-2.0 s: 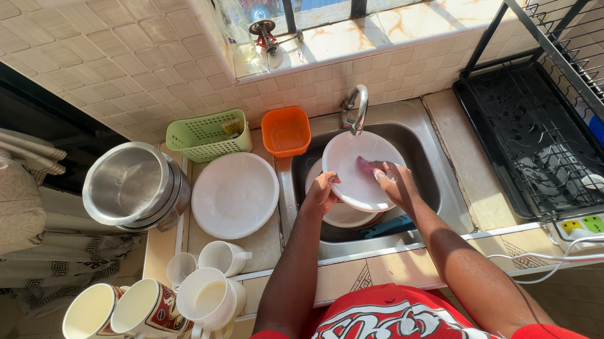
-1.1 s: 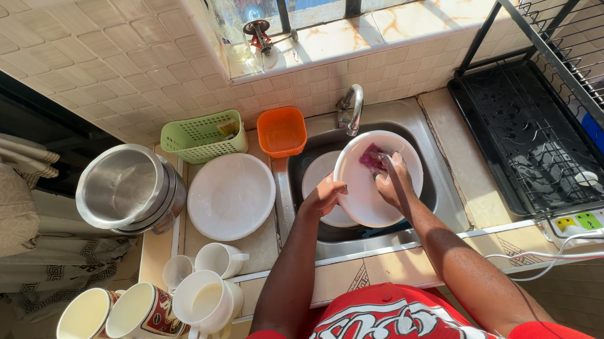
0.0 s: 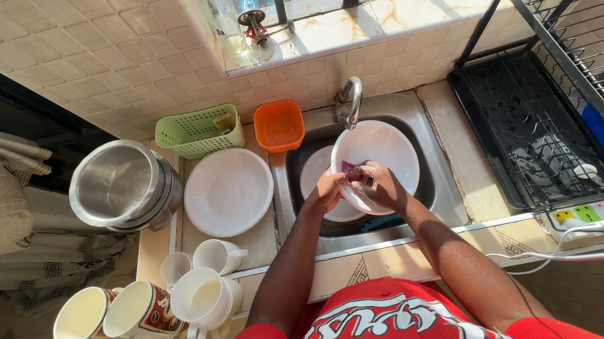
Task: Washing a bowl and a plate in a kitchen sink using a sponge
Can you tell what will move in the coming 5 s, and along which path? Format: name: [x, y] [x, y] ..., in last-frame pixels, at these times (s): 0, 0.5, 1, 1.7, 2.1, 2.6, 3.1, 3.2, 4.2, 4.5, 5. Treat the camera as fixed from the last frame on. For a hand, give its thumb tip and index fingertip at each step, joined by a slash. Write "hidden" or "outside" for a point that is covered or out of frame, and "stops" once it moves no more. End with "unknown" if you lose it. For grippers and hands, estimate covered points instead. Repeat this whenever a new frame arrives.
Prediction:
white bowl: [376, 167] [381, 178] [385, 225] [383, 237] [382, 244] [384, 245] [386, 239] [386, 242] [394, 259] [395, 255] [394, 253]
purple sponge: [352, 170] [385, 166] [373, 196] [343, 227] [363, 263] [373, 209] [340, 228] [339, 233] [407, 248] [358, 229] [356, 229]
left hand: [348, 184]/[348, 168] [351, 185]/[348, 169] [351, 229]/[349, 208] [345, 234]/[347, 208] [351, 238]/[344, 211] [353, 242]/[346, 208] [340, 224]/[348, 209] [342, 220]/[348, 206] [360, 250]/[362, 209] [354, 251]/[358, 208] [352, 248]/[360, 212]
right hand: [352, 183]/[352, 178] [392, 172]/[390, 168] [382, 207]/[387, 200] [349, 238]/[345, 229] [373, 276]/[369, 262] [374, 225]/[374, 212] [345, 236]/[348, 230] [348, 245]/[347, 238] [414, 255]/[423, 253] [357, 225]/[361, 226] [358, 229]/[358, 228]

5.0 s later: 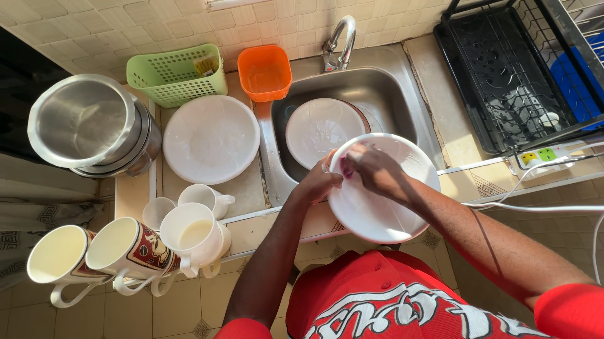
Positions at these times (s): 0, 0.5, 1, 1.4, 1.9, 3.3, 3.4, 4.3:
white bowl: [383, 188] [384, 188] [384, 192] [385, 192] [385, 190] [349, 138] [348, 137] [336, 134]
purple sponge: [347, 167] [350, 162] [350, 163] [357, 157] [354, 158] [317, 184] [317, 184] [323, 185]
left hand: [343, 185]/[350, 153] [343, 186]/[351, 153] [345, 188]/[352, 156] [346, 189]/[350, 155] [347, 187]/[348, 153] [298, 153]/[321, 160] [297, 152]/[320, 158] [297, 155]/[314, 154]
right hand: [349, 167]/[350, 166] [358, 172]/[354, 160] [355, 168]/[353, 158] [366, 165]/[363, 157] [362, 165]/[362, 161] [322, 186]/[321, 177] [320, 186]/[319, 176] [326, 182]/[325, 179]

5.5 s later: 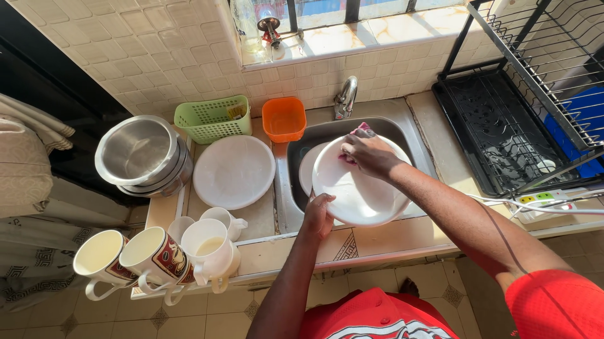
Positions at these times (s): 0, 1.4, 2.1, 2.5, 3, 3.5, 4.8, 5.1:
white bowl: [362, 180] [354, 174] [357, 176] [349, 171] [357, 175] [360, 176] [363, 182] [363, 182]
purple sponge: [356, 139] [364, 198] [331, 183] [352, 196] [343, 157] [323, 180] [326, 182] [329, 167]
left hand: [335, 193]/[326, 178] [331, 195]/[316, 182] [338, 208]/[330, 186] [334, 205]/[320, 187] [338, 207]/[327, 189] [339, 209]/[332, 191] [341, 212]/[335, 191] [343, 212]/[335, 191]
right hand: [347, 156]/[346, 154] [365, 201]/[369, 202] [335, 185]/[335, 180] [353, 200]/[355, 197] [348, 160]/[346, 154] [328, 178]/[324, 176] [328, 182]/[326, 179] [331, 171]/[329, 166]

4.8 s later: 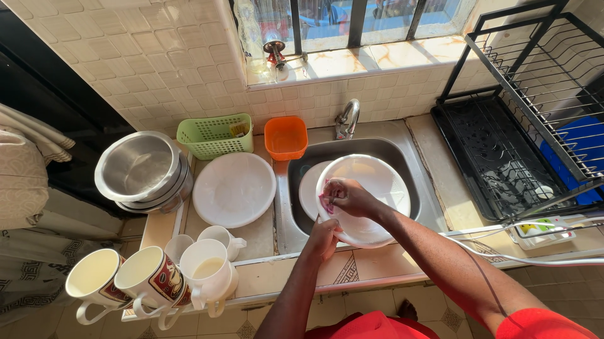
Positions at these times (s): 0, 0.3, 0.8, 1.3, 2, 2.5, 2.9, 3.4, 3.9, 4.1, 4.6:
purple sponge: [327, 201] [331, 185] [330, 186] [324, 199] [323, 203] [323, 204] [322, 196] [322, 204] [324, 178] [335, 167] [315, 193]
right hand: [329, 201]/[327, 198] [332, 189]/[330, 185] [332, 188]/[331, 184] [326, 199]/[325, 196] [322, 204]/[321, 201] [320, 206]/[319, 204] [317, 200]/[322, 198] [319, 213]/[322, 211] [319, 179]/[327, 184] [331, 163]/[338, 170] [311, 198]/[317, 201]

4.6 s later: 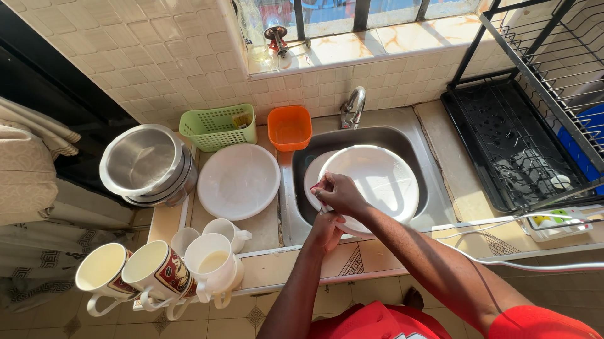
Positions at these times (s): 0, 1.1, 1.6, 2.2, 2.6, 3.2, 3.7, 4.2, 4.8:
white bowl: [369, 190] [370, 194] [369, 193] [355, 182] [353, 183] [370, 188] [373, 191] [361, 184] [357, 183]
purple sponge: [319, 186] [324, 194] [332, 210] [346, 216] [362, 205] [348, 155] [336, 188] [341, 224] [367, 220]
left hand: [341, 221]/[339, 204] [343, 216]/[342, 197] [329, 206]/[337, 194] [320, 190]/[331, 188] [320, 191]/[323, 190] [328, 191]/[338, 187] [320, 189]/[341, 182] [320, 192]/[332, 190] [322, 188]/[325, 184]
right hand: [315, 191]/[321, 194] [320, 197]/[328, 200] [325, 200]/[333, 209] [345, 214]/[351, 223] [364, 206]/[368, 209] [341, 176]/[345, 174] [333, 199]/[337, 203] [332, 215]/[338, 224] [363, 215]/[376, 226]

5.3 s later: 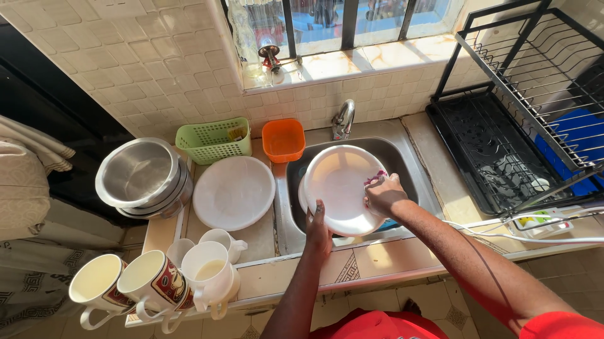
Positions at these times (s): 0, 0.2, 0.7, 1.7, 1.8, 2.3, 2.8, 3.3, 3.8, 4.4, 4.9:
white bowl: [347, 190] [348, 191] [365, 196] [358, 195] [356, 193] [356, 193] [356, 194] [350, 186] stops
purple sponge: [376, 180] [371, 164] [341, 158] [365, 231] [365, 221] [372, 178] [341, 164] [316, 190] [355, 201] [331, 165] [318, 201]
left hand: [320, 192]/[315, 195] [320, 194]/[317, 194] [327, 199]/[333, 198] [325, 199]/[328, 196] [325, 198]/[327, 195] [333, 198]/[328, 195] [332, 197]/[328, 195] [323, 195]/[324, 188] [319, 197]/[319, 194] [319, 192]/[320, 194] [312, 196]/[321, 197]
right hand: [368, 201]/[374, 199] [363, 186]/[368, 185] [337, 186]/[339, 180] [362, 228]/[354, 225] [372, 225]/[364, 222] [373, 198]/[372, 195] [351, 184]/[344, 182] [327, 200]/[325, 204] [359, 212]/[363, 209] [341, 188]/[334, 180] [330, 215]/[321, 210]

